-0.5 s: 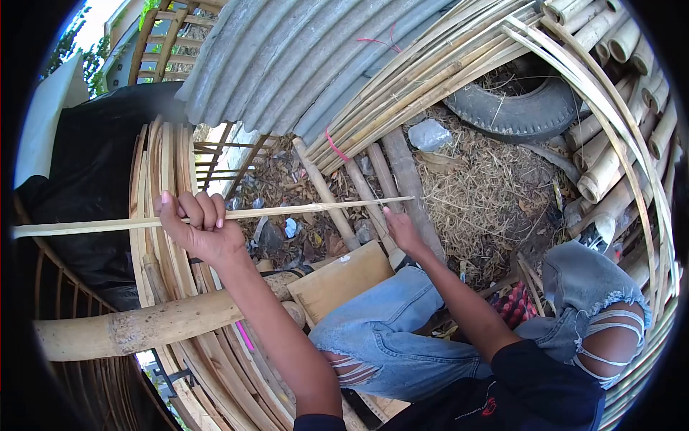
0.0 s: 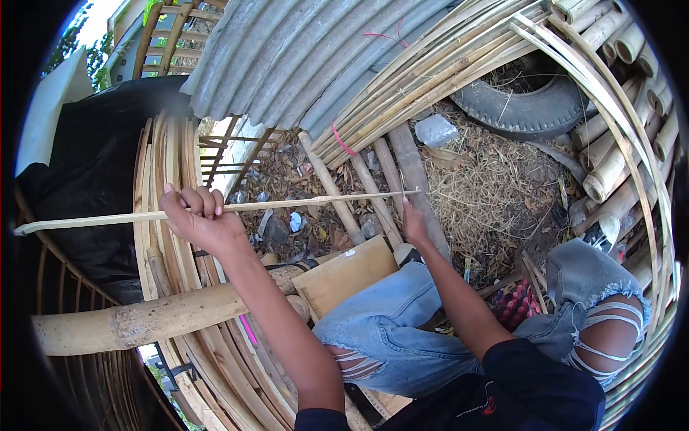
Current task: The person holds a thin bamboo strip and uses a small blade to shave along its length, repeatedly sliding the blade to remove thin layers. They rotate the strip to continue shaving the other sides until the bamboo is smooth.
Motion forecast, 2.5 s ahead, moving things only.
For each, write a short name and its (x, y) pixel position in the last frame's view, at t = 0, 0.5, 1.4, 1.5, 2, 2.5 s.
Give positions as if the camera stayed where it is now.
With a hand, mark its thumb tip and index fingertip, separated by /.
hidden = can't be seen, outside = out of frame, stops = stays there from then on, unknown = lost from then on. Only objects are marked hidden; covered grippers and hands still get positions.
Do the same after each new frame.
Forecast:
small knife: (403, 189) (424, 199) (409, 205) (394, 207) (370, 188) (416, 202)
right hand: (403, 203)/(400, 221) (424, 198)/(431, 217) (412, 213)/(415, 230) (399, 213)/(404, 231) (374, 198)/(379, 225) (418, 207)/(419, 225)

